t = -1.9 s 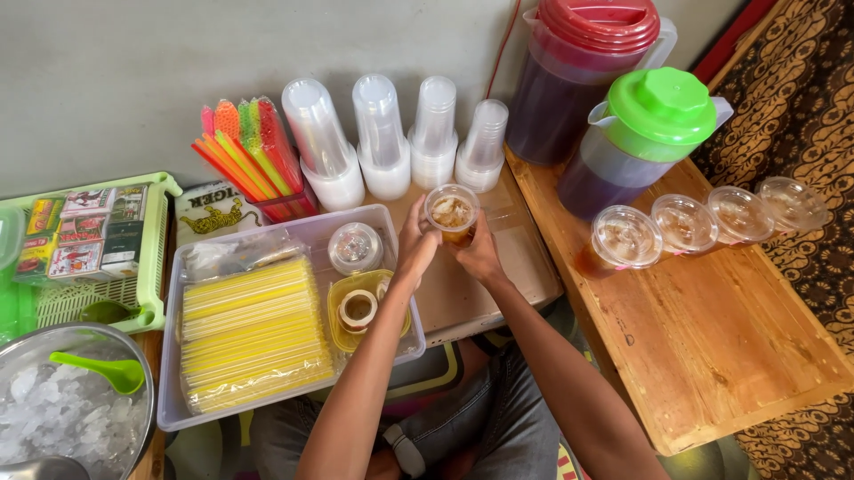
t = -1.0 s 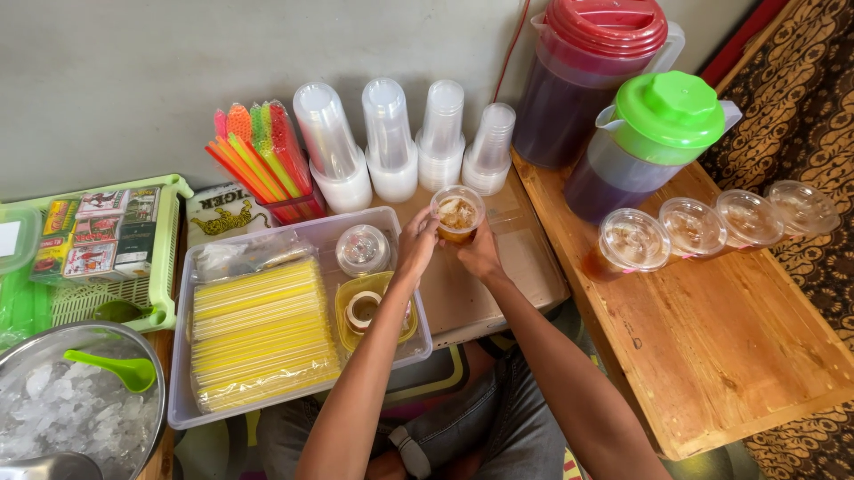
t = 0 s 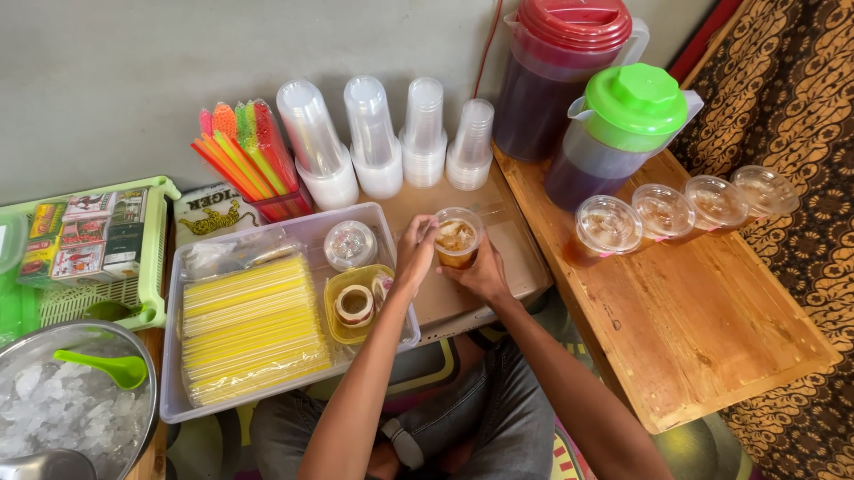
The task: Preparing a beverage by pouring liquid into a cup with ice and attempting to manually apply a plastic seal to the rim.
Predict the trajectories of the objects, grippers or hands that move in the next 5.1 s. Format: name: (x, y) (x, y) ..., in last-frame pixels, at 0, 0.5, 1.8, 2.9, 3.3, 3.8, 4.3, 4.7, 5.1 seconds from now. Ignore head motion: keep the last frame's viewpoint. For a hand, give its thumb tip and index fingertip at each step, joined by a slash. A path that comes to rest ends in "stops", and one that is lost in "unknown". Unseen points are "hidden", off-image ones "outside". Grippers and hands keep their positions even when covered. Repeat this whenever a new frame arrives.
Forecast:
stack of clear plastic lids: (350, 245) (350, 245) (347, 238) (327, 227) (332, 228) (325, 226) (309, 232) stops
left hand: (437, 221)/(442, 214) (428, 225)/(429, 216) (344, 237)/(321, 233) (312, 231)/(316, 239) (315, 230)/(299, 226) (318, 232)/(297, 220) (326, 232)/(296, 218) (326, 231)/(314, 223) (319, 228)/(314, 226)
right hand: (438, 270)/(465, 232) (437, 271)/(466, 243) (346, 244)/(351, 222) (338, 246)/(329, 216) (339, 247)/(337, 213) (331, 249)/(336, 217) (323, 254)/(321, 228) stops

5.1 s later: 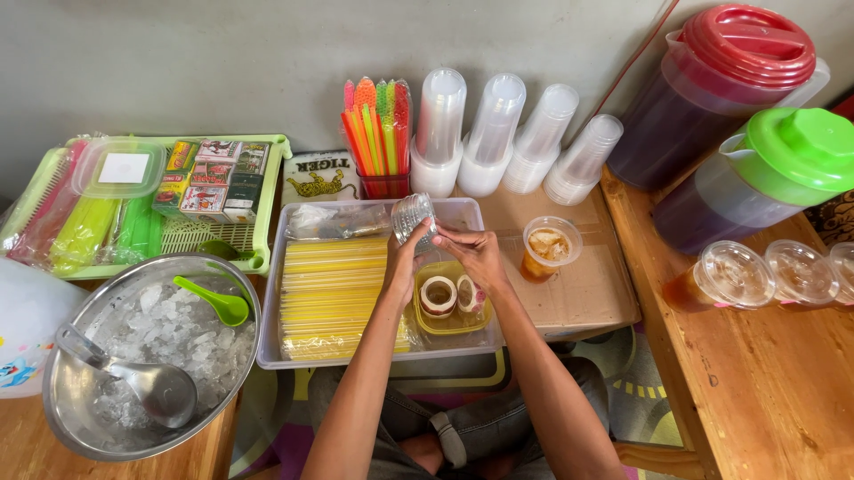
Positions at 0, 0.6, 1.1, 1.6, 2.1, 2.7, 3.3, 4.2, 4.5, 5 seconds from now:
stack of clear plastic lids: (414, 217) (419, 214) (422, 211) (420, 213) (424, 212) (392, 209) (434, 199) (438, 211) (446, 215) (457, 211)
left hand: (431, 216)/(418, 212) (434, 207)/(428, 210) (439, 215)/(423, 204) (432, 214)/(412, 206) (426, 212)/(420, 209) (390, 226)/(369, 202) (423, 224)/(403, 190) (440, 218)/(424, 214) (444, 221)/(423, 215) (433, 225)/(431, 217)
right hand: (428, 239)/(433, 223) (439, 231)/(437, 219) (437, 231)/(445, 216) (428, 242)/(436, 214) (437, 236)/(447, 212) (470, 218)/(490, 188) (442, 232)/(454, 218) (427, 245)/(457, 214) (441, 245)/(460, 211) (453, 235)/(472, 208)

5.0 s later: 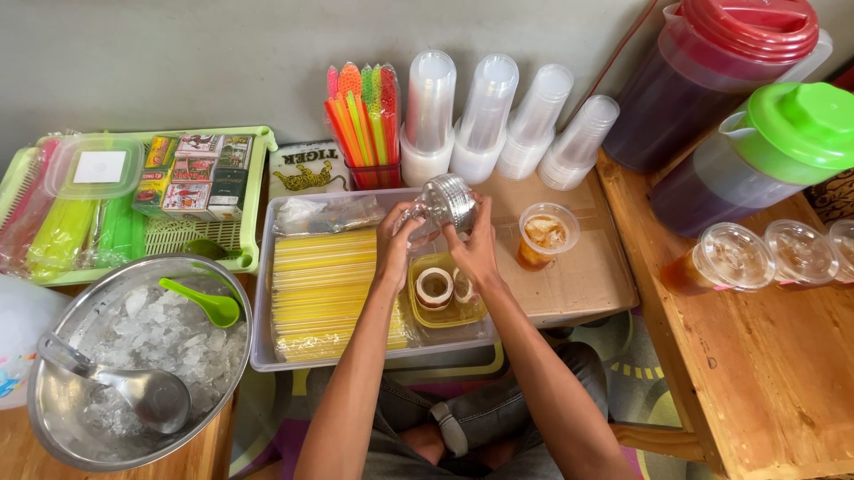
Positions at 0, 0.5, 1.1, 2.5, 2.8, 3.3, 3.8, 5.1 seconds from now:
stack of clear plastic lids: (448, 201) (453, 205) (444, 223) (439, 219) (427, 212) (417, 212) stops
left hand: (425, 217)/(422, 209) (409, 208)/(405, 190) (407, 206)/(409, 189) (430, 212)/(425, 202) (396, 197)/(402, 206) (413, 204)/(408, 197) (412, 209)/(407, 205) (423, 217)/(407, 209)
right hand: (445, 227)/(464, 198) (467, 222)/(480, 200) (470, 237)/(466, 206) (454, 213)/(458, 192) (412, 242)/(433, 198) (431, 224)/(429, 194) (467, 205)/(455, 189) (426, 227)/(438, 202)

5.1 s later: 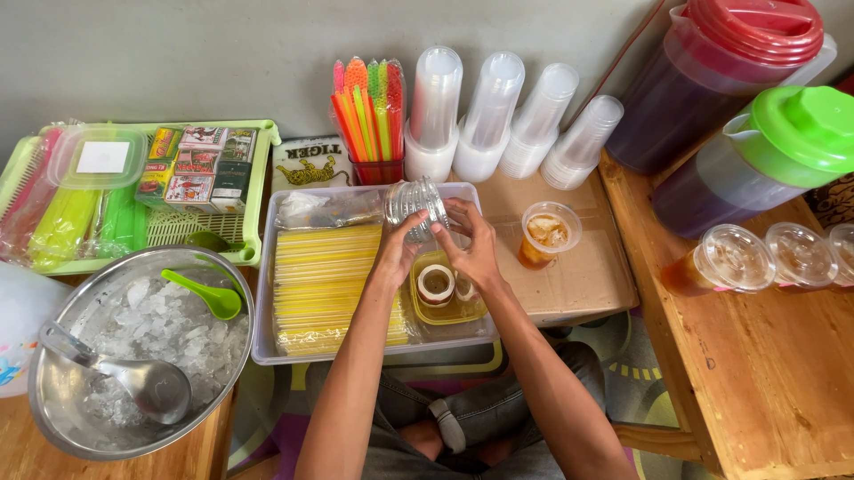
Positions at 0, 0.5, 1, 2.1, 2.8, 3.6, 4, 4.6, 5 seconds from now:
stack of clear plastic lids: (416, 208) (405, 207) (412, 206) (435, 208) (434, 207) (438, 224) stops
clear plastic lid: hidden hidden hidden hidden hidden (445, 200) (422, 197) (428, 210) (425, 205)
left hand: (427, 215)/(410, 207) (411, 201)/(398, 206) (420, 207)/(415, 202) (421, 202)/(408, 183) (393, 191)/(406, 195) (438, 214)/(412, 207) (413, 200)/(408, 195) (422, 209)/(421, 201) (417, 200)/(415, 199)
right hand: (430, 226)/(443, 200) (469, 208)/(468, 194) (428, 230)/(429, 219) (432, 219)/(467, 191) (446, 214)/(470, 180) (458, 208)/(461, 204) (433, 237)/(426, 215) (449, 210)/(453, 208) (418, 236)/(420, 224)

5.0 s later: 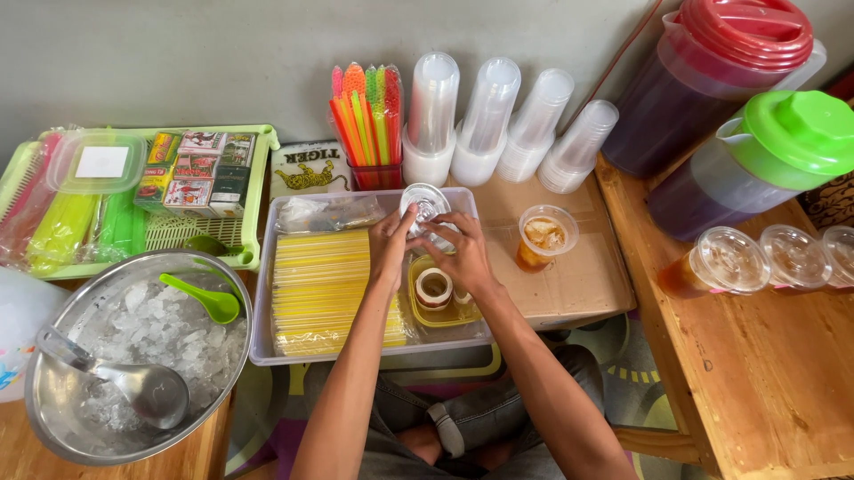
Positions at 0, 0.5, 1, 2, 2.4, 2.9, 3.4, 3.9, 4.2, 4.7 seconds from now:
left hand: (417, 204)/(415, 202) (425, 210)/(393, 180) (415, 204)/(396, 186) (424, 210)/(394, 185) (428, 214)/(399, 187) (428, 218)/(407, 189) (425, 220)/(407, 184) (422, 233)/(404, 186) (416, 228)/(402, 189) (422, 217)/(411, 193)
right hand: (418, 240)/(420, 227) (427, 228)/(424, 228) (421, 235)/(426, 234) (427, 234)/(423, 230) (419, 239)/(425, 235) (423, 238)/(435, 239) (440, 221)/(449, 228) (429, 229)/(429, 224) stops

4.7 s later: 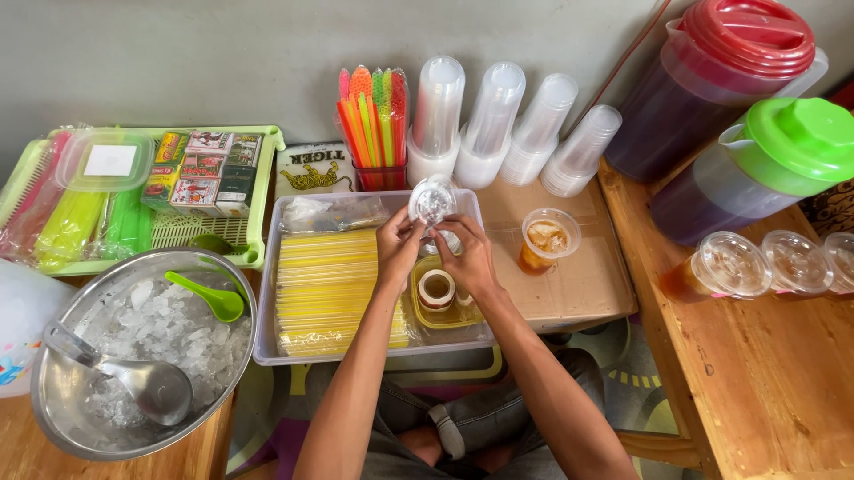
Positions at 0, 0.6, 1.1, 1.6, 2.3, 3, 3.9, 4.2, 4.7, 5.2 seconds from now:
clear plastic lid: (431, 201) (392, 193) (396, 190) (413, 192) (406, 198) (411, 198) (427, 200) (444, 188) (424, 197) (420, 205)
clear plastic lid: hidden (452, 200) (452, 202) (441, 215) (439, 224) (442, 200) (448, 205) (476, 196) (464, 198) (450, 203)
left hand: (425, 219)/(415, 195) (384, 207)/(381, 202) (386, 202)/(385, 201) (401, 207)/(400, 204) (399, 208)/(397, 210) (407, 212)/(400, 203) (416, 214)/(417, 207) (447, 241)/(448, 207) (416, 212)/(400, 191) (435, 213)/(401, 192)
right hand: (432, 231)/(434, 229) (468, 215)/(474, 196) (457, 210)/(464, 189) (442, 226)/(436, 223) (438, 224)/(443, 223) (455, 206)/(458, 207) (433, 227)/(430, 216) (456, 214)/(448, 212) (445, 220)/(439, 217) (428, 234)/(436, 233)

